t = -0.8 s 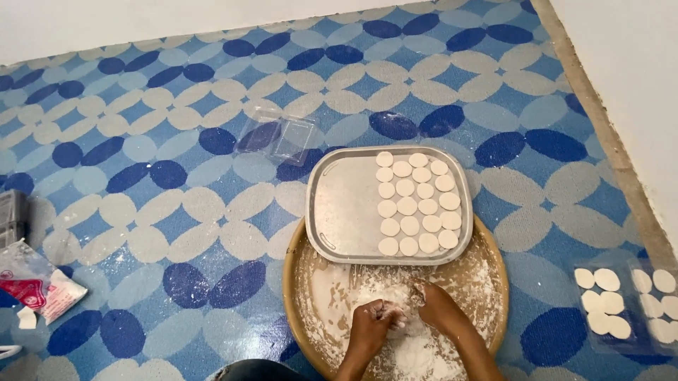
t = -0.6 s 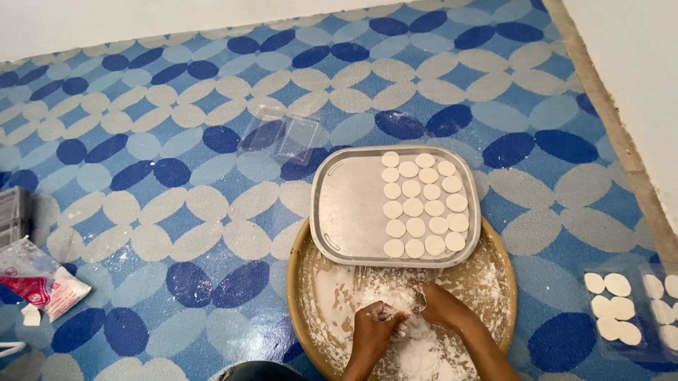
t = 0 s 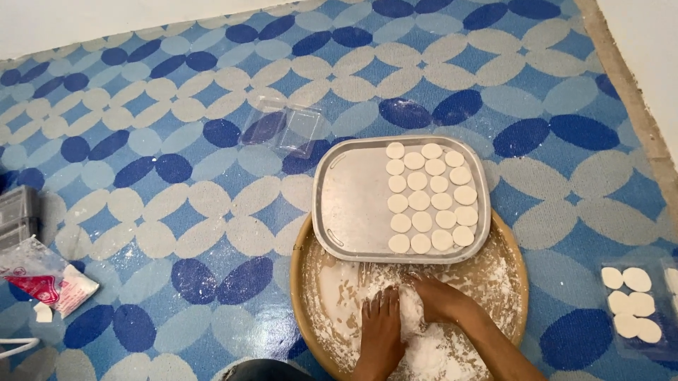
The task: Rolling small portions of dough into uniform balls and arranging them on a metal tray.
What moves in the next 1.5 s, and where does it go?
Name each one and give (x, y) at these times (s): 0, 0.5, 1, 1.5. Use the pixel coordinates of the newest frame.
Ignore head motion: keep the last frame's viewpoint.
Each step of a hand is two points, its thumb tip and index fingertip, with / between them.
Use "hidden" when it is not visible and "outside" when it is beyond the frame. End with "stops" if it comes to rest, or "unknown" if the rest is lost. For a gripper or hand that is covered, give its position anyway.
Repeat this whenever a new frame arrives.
left hand: (405, 342)/(393, 293) (404, 337)/(392, 292) (418, 343)/(401, 288) (411, 328)/(407, 290)
right hand: (440, 312)/(405, 276) (435, 310)/(409, 286) (441, 312)/(411, 283) (437, 315)/(418, 292)

